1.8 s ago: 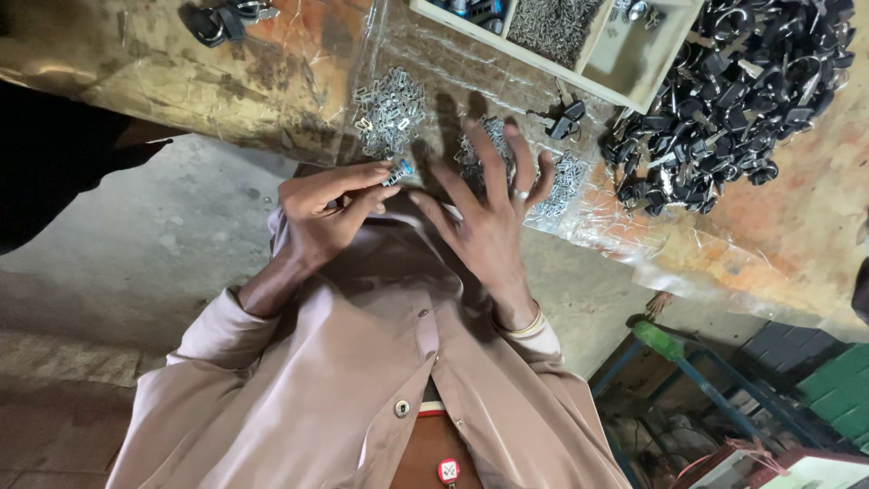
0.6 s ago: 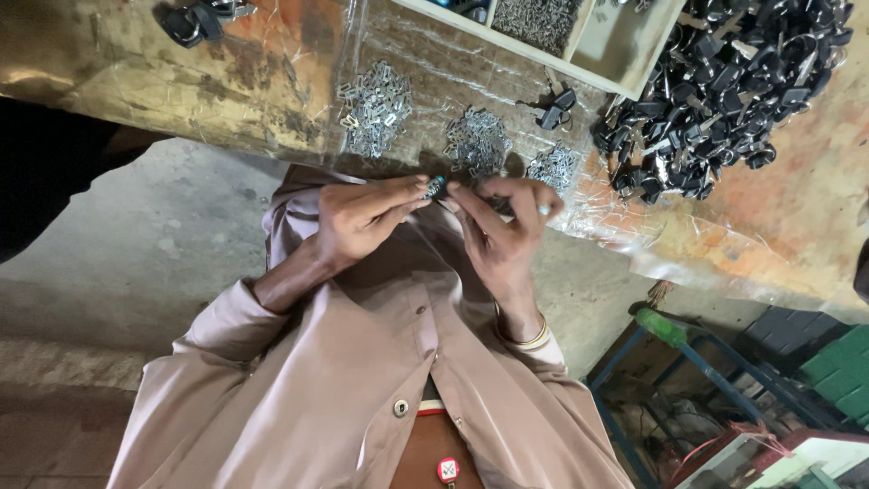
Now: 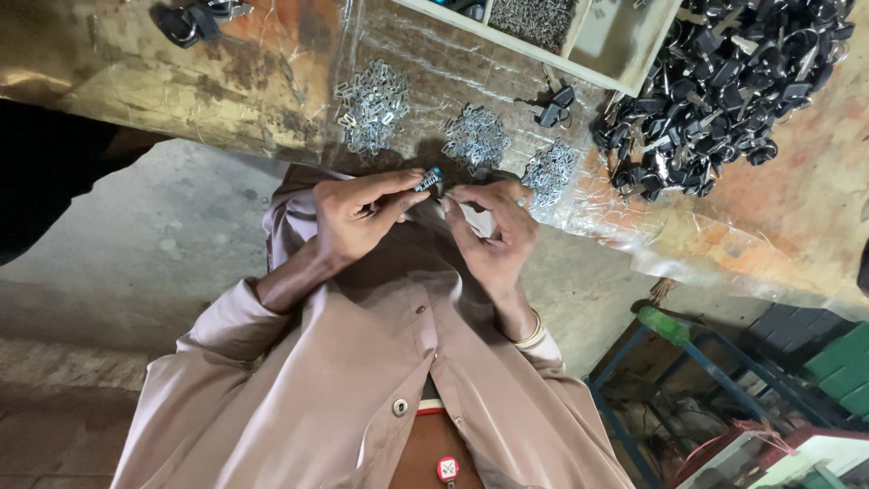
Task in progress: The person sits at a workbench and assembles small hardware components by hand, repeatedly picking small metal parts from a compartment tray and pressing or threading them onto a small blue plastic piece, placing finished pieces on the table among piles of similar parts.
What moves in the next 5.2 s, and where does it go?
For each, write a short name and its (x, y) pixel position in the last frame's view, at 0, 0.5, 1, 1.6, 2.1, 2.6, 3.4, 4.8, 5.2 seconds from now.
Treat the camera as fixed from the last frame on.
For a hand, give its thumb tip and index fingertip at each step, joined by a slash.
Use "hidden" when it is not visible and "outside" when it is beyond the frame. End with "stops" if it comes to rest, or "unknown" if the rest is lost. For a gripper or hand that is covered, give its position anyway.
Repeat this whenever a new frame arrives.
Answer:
metal lock cylinder with blue cap: (428, 181) (437, 186) (441, 198) (441, 197) hidden hidden hidden hidden hidden
black-headed keys on a ring: (554, 105) (554, 105) (563, 122) (475, 200) hidden hidden hidden hidden hidden
black-headed keys on a ring: hidden hidden hidden hidden hidden (658, 172) (590, 109) (567, 81) (567, 81)
left hand: (414, 196)/(414, 173) (414, 200)/(422, 189) (425, 194)/(438, 185) (434, 199)/(437, 182) (448, 229)/(446, 197) (452, 205)/(459, 177) outside outside outside
right hand: (450, 205)/(459, 192) (432, 208)/(450, 183) (543, 132)/(571, 114) (454, 206)/(464, 189) (775, 129)/(794, 147) (641, 160)/(664, 152) (571, 113)/(594, 94) outside outside

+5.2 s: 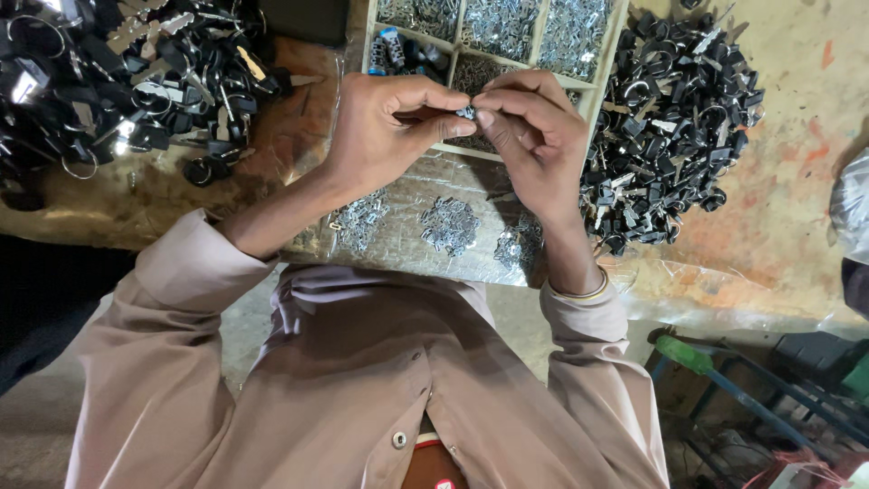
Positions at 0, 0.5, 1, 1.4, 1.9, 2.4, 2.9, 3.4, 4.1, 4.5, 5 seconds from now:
left hand: (465, 121)/(465, 101) (468, 129)/(466, 107) (464, 132)/(463, 111) (461, 122)/(465, 96) (457, 118)/(469, 95) (456, 123)/(461, 103) (455, 122)/(455, 108) (454, 123)/(455, 106) (452, 123)/(451, 108) (451, 120)/(451, 108) (445, 117)/(446, 105)
right hand: (482, 117)/(483, 98) (481, 122)/(483, 108) (478, 129)/(477, 115) (488, 121)/(496, 108) (483, 123)/(489, 109) (480, 112)/(484, 104) (475, 120)/(477, 108) (487, 111)/(488, 99) (500, 107)/(498, 94) (477, 122)/(473, 106) (473, 114)/(467, 99)

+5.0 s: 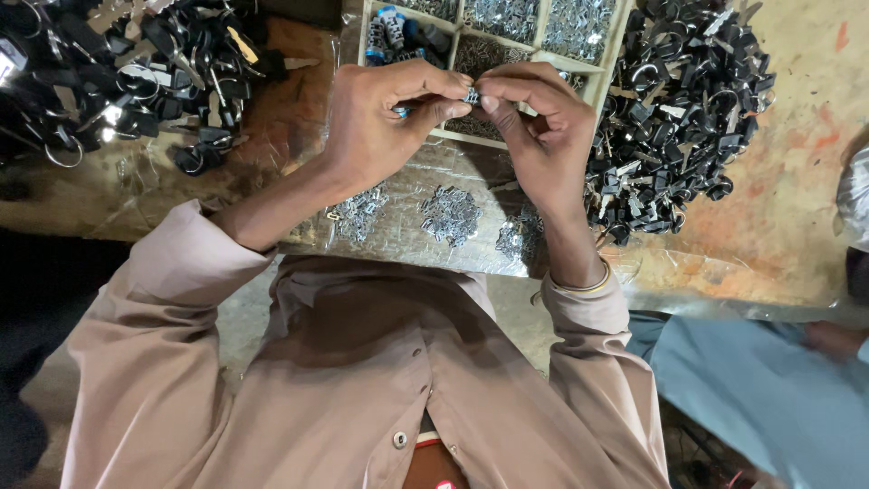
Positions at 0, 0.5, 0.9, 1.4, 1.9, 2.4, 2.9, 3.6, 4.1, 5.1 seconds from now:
metal lock cylinder with blue cap: (470, 96) (471, 82) (436, 131) (407, 261) (416, 259) (423, 260) (422, 257) (425, 256) (433, 262) (429, 252)
left hand: (456, 99)/(457, 86) (458, 90)/(452, 73) (409, 141)/(406, 132) (397, 270)/(396, 254) (407, 269)/(404, 256) (408, 268)/(409, 256) (406, 266)/(411, 255) (410, 266)/(413, 254) (415, 271)/(418, 260) (409, 265)/(415, 253)
right hand: (485, 96)/(479, 80) (523, 183)/(526, 163) (484, 243)/(505, 236) (468, 279)/(474, 265) (487, 260)/(488, 254) (434, 267)/(445, 261) (430, 270)/(432, 258) (444, 268)/(448, 260) (462, 258)/(472, 239) (432, 268)/(442, 254)

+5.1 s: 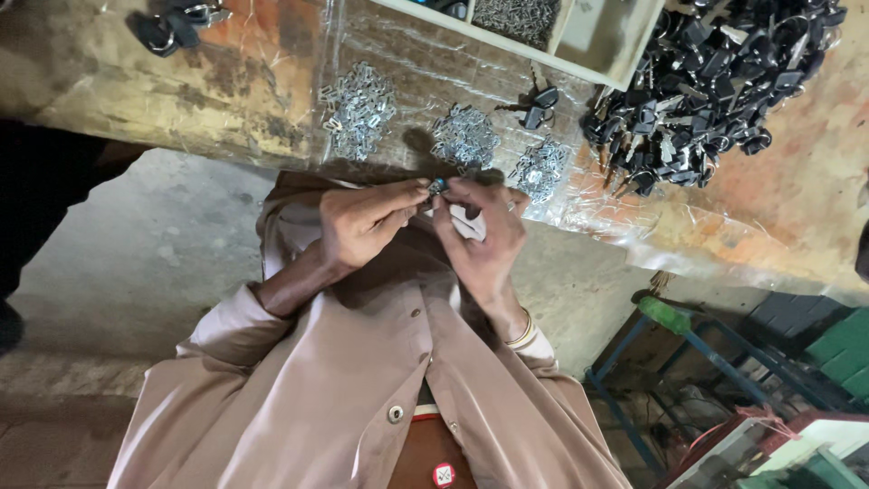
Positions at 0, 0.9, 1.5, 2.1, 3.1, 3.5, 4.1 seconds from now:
metal lock cylinder with blue cap: (436, 187) (424, 188) (430, 187) (430, 183) (411, 177) (415, 175) (361, 169)
left hand: (411, 201)/(418, 187) (405, 197)/(410, 182) (414, 199)/(416, 180) (407, 197)/(411, 180) (401, 191)/(394, 171) (399, 192)/(399, 177) (356, 189)/(345, 171)
right hand: (438, 205)/(452, 188) (467, 216)/(477, 209) (440, 207)/(446, 192) (435, 201)/(450, 184) (448, 190)/(447, 180) (417, 195)/(430, 184) (403, 191)/(423, 164)

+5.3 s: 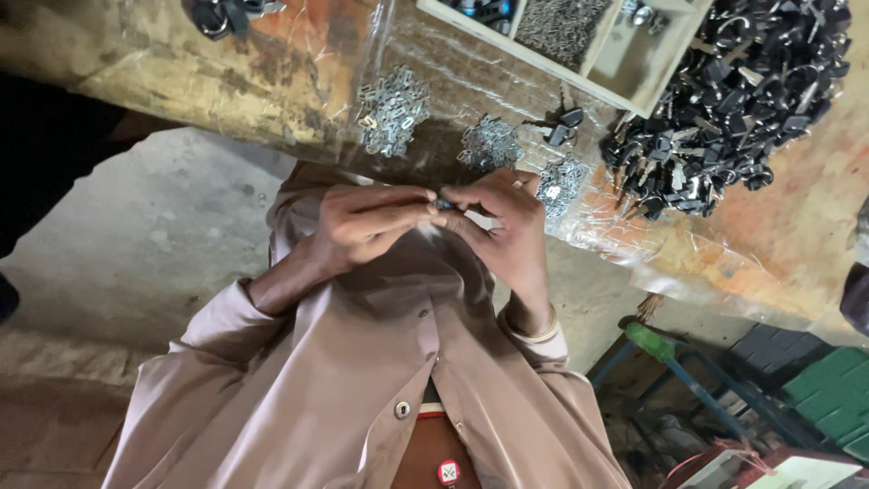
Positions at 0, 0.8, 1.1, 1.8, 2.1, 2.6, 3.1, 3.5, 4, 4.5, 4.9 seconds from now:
black-headed keys on a ring: (562, 124) (503, 200) (485, 208) hidden hidden hidden hidden hidden hidden hidden hidden
black-headed keys on a ring: hidden hidden hidden hidden (653, 201) (594, 120) (579, 118) (562, 124) stops
left hand: (420, 216)/(429, 208) (433, 191)/(446, 179) (443, 208)/(450, 195) (459, 234)/(462, 195) (433, 334)/(447, 302) (680, 442)/(717, 422) (564, 72)/(567, 14) outside outside outside outside
right hand: (434, 221)/(448, 196) (497, 205)/(506, 185) (473, 217)/(480, 198) (665, 151)/(696, 132) (654, 176)/(671, 174) (591, 132)/(610, 125) (572, 118)/(592, 113) (544, 28)/(559, 9) (559, 22)/(578, 11) outside outside

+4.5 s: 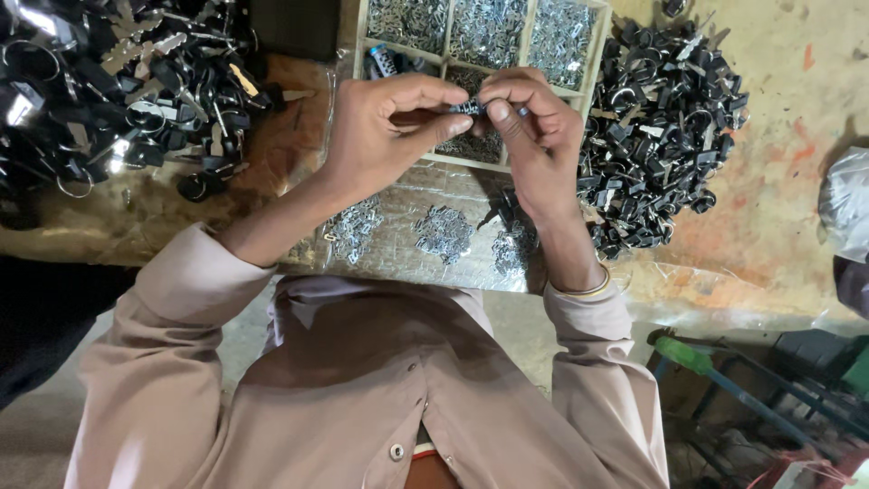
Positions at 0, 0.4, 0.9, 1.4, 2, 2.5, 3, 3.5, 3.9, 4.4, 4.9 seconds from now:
right hand: (493, 108)/(486, 98) (478, 114)/(477, 99) (477, 115)/(473, 100) (480, 118)/(479, 106) (477, 115)/(478, 108) (474, 119)/(473, 106) (471, 120)/(473, 108) (474, 121)/(474, 109) (493, 120)/(490, 103) (492, 107)/(497, 97) (475, 111)/(478, 98)

